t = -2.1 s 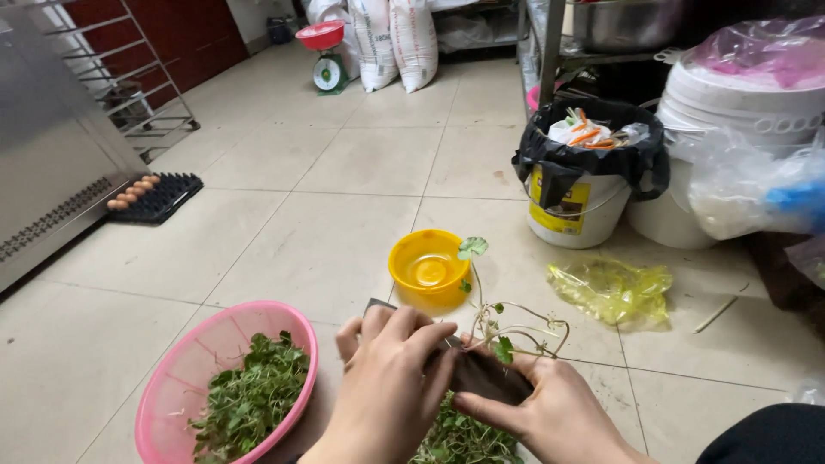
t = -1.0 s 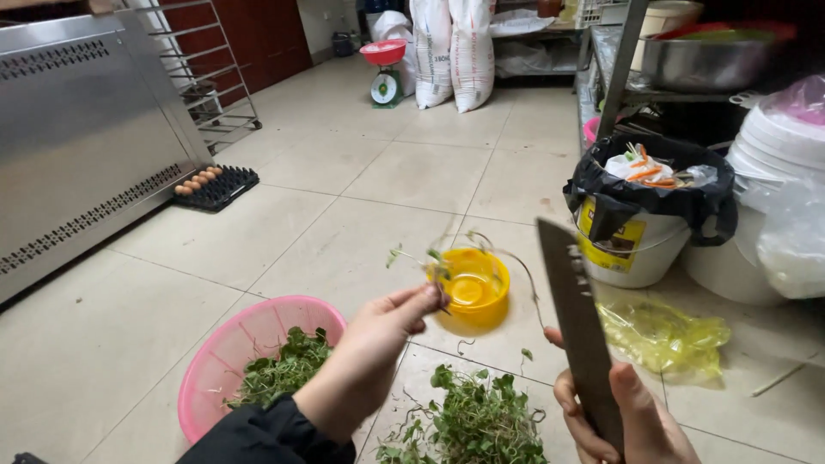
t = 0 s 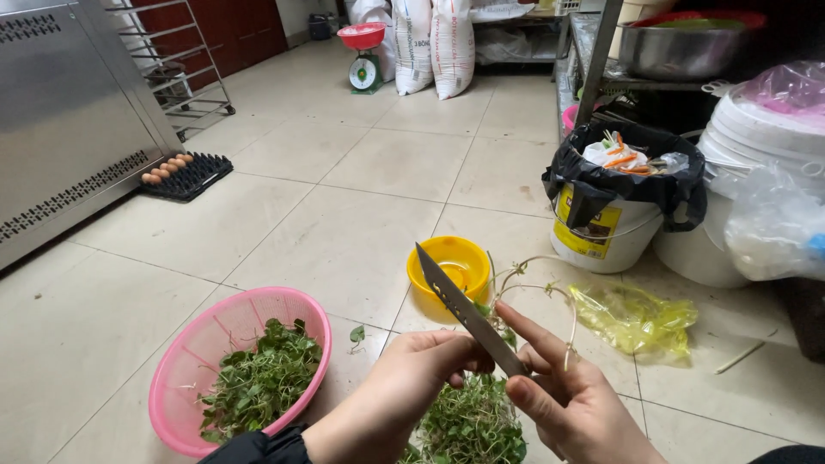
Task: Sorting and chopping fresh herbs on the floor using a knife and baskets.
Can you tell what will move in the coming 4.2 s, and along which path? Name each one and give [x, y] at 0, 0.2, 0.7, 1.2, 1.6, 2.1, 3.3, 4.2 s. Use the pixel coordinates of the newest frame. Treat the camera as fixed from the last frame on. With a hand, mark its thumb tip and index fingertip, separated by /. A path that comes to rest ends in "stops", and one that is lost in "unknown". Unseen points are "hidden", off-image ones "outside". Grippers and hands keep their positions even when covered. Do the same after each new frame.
cleaver knife with wooden handle: [487, 335] [485, 333] [500, 304] [521, 324] [488, 352] [488, 344] [501, 364] [488, 337]
long thin herb sprig: [498, 303] [494, 304] [497, 316] [459, 281] [490, 309] [494, 318] [450, 276] [490, 307]
left hand: [473, 342]/[494, 360] [475, 349]/[496, 362] [484, 351]/[502, 363] [453, 312]/[462, 335] [475, 343]/[491, 367] [488, 352]/[500, 372] [447, 313]/[456, 327] [479, 338]/[496, 353]
right hand: [513, 383]/[495, 311] [513, 381]/[494, 315] [531, 349]/[506, 311] [563, 372]/[513, 329] [510, 398]/[497, 319] [507, 392]/[492, 328] [546, 414]/[494, 354] [509, 395]/[503, 312]

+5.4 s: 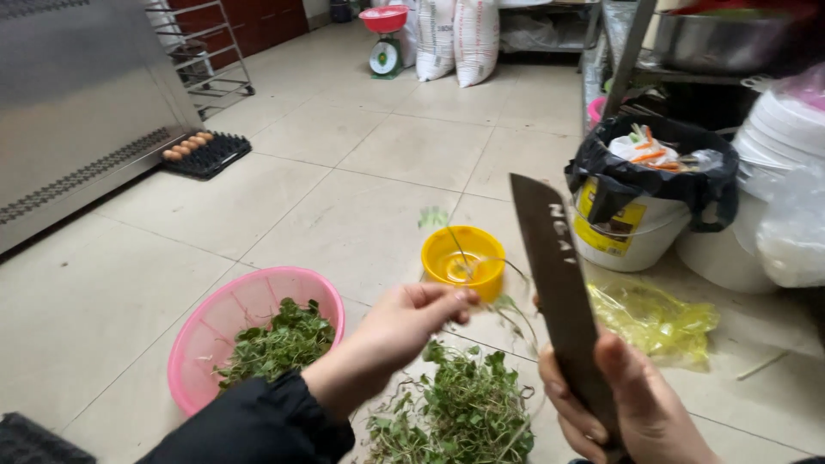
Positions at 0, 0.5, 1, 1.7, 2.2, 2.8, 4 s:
cleaver knife with wooden handle: [570, 322] hidden hidden outside [599, 419] [598, 371] [559, 375]
long thin herb sprig: [474, 277] [282, 243] hidden hidden hidden hidden hidden
tangled bunch of green herbs: hidden hidden hidden outside [412, 373] [441, 342] [475, 345]
left hand: [462, 297]/[474, 309] [269, 255]/[271, 251] [326, 444]/[330, 437] outside [404, 355]/[386, 359] [401, 319]/[393, 338] [452, 314]/[424, 332]
right hand: [615, 341]/[535, 314] [616, 434]/[586, 419] unknown

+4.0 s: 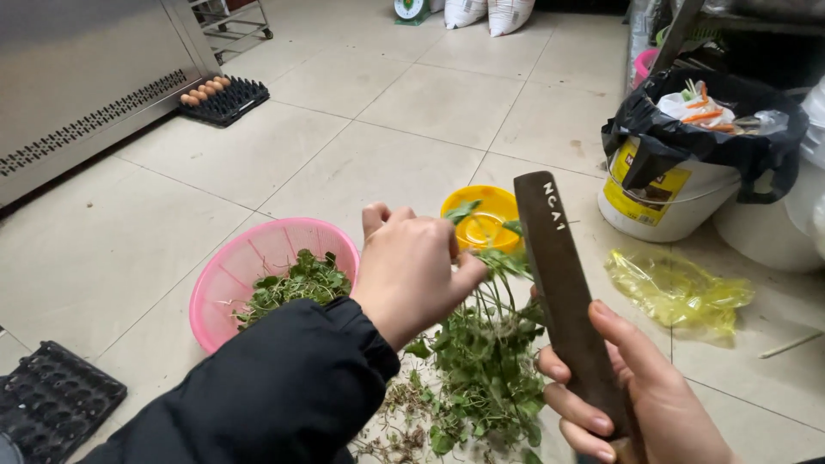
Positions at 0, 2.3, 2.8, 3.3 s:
cleaver knife with wooden handle: [574, 322] outside [817, 286] [729, 287]
tangled bunch of green herbs: [490, 290] [796, 250] [689, 289] [625, 273]
left hand: [469, 259]/[439, 275] [323, 305]/[317, 292] [583, 301]/[580, 287] [550, 234]/[545, 239]
right hand: [599, 310]/[543, 294] outside outside/[759, 269] [770, 267]/[720, 327]

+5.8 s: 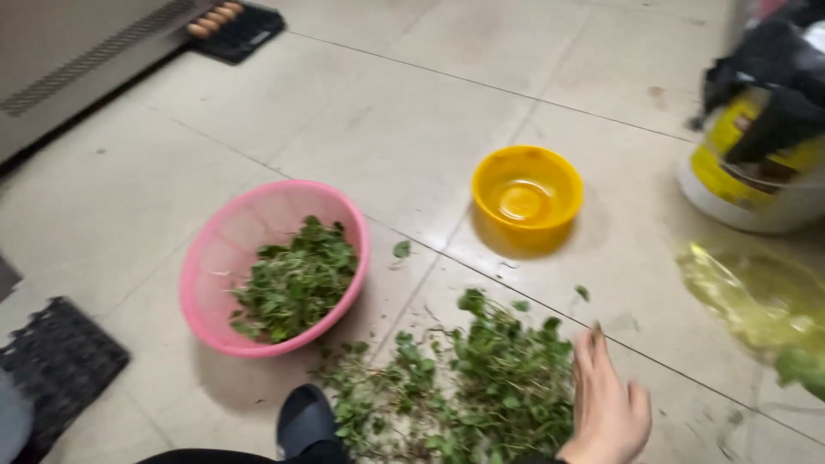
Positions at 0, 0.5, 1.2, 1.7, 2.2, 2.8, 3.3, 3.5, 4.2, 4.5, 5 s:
cleaver knife with wooden handle: hidden hidden outside [654, 265] [285, 187] [105, 255] [227, 243] [234, 250] [218, 292] [226, 293] [230, 286]
tangled bunch of green herbs: hidden hidden [714, 309] [561, 257] [248, 195] [17, 217] [120, 262] [130, 262] [180, 275] [201, 259] [190, 258]
left hand: [623, 385]/[595, 332] [501, 245]/[491, 225] [708, 361]/[692, 304] [557, 273]/[558, 267] [227, 204]/[229, 215] [83, 241]/[89, 246] [130, 277]/[132, 273] [127, 276]/[122, 258] [165, 282]/[175, 270] [166, 285]/[186, 274] [190, 283]/[196, 283]

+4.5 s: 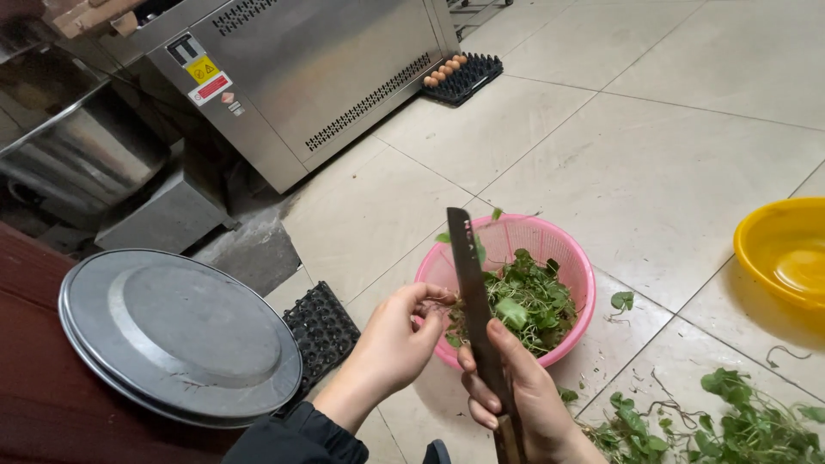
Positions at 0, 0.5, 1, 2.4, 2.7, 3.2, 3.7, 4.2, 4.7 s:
cleaver knife with wooden handle: [481, 333] [490, 329] [463, 324] [462, 324] [479, 327] [633, 331] outside outside outside
broad-leaved herb clump with root: hidden hidden hidden hidden hidden hidden [572, 450] [626, 451] [624, 452]
left hand: [438, 315]/[450, 307] [456, 318]/[455, 316] [443, 306]/[436, 304] [444, 305]/[443, 302] [442, 330]/[439, 327] outside outside [600, 446]/[601, 423] [585, 441]/[584, 444]
right hand: [500, 324]/[465, 320] [511, 318]/[466, 308] [466, 343]/[460, 307] [463, 313]/[458, 298] [479, 302]/[472, 310] [632, 296]/[605, 303] outside/[782, 290] outside outside

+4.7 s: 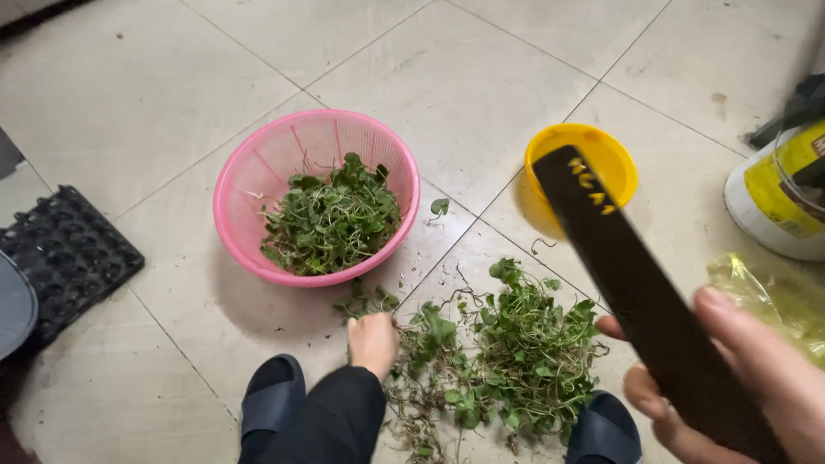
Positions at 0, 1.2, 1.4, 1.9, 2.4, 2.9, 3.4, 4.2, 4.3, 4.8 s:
cleaver knife with wooden handle: [664, 329] [365, 340] [344, 338] [339, 335] [334, 344] [342, 346] [337, 363] [341, 350] stops
broad-leaved herb clump with root: [419, 335] [334, 352] [321, 342] [338, 330] [340, 339] [347, 333] [334, 349] [362, 350] stops
left hand: [388, 332]/[388, 336] [302, 370]/[323, 343] [277, 370]/[291, 351] [285, 346]/[274, 259] [296, 351]/[276, 244] [307, 355]/[289, 236] [306, 363]/[286, 231] [327, 376]/[303, 252] [325, 380]/[303, 252] [329, 381]/[292, 259]
right hand: [708, 290]/[604, 324] [404, 358]/[354, 324] [375, 365]/[333, 319] [361, 367]/[345, 323] [349, 385]/[342, 329] [351, 396]/[361, 328] [341, 391]/[347, 338] [338, 391]/[357, 344] [338, 391]/[358, 345] [344, 386]/[356, 352]

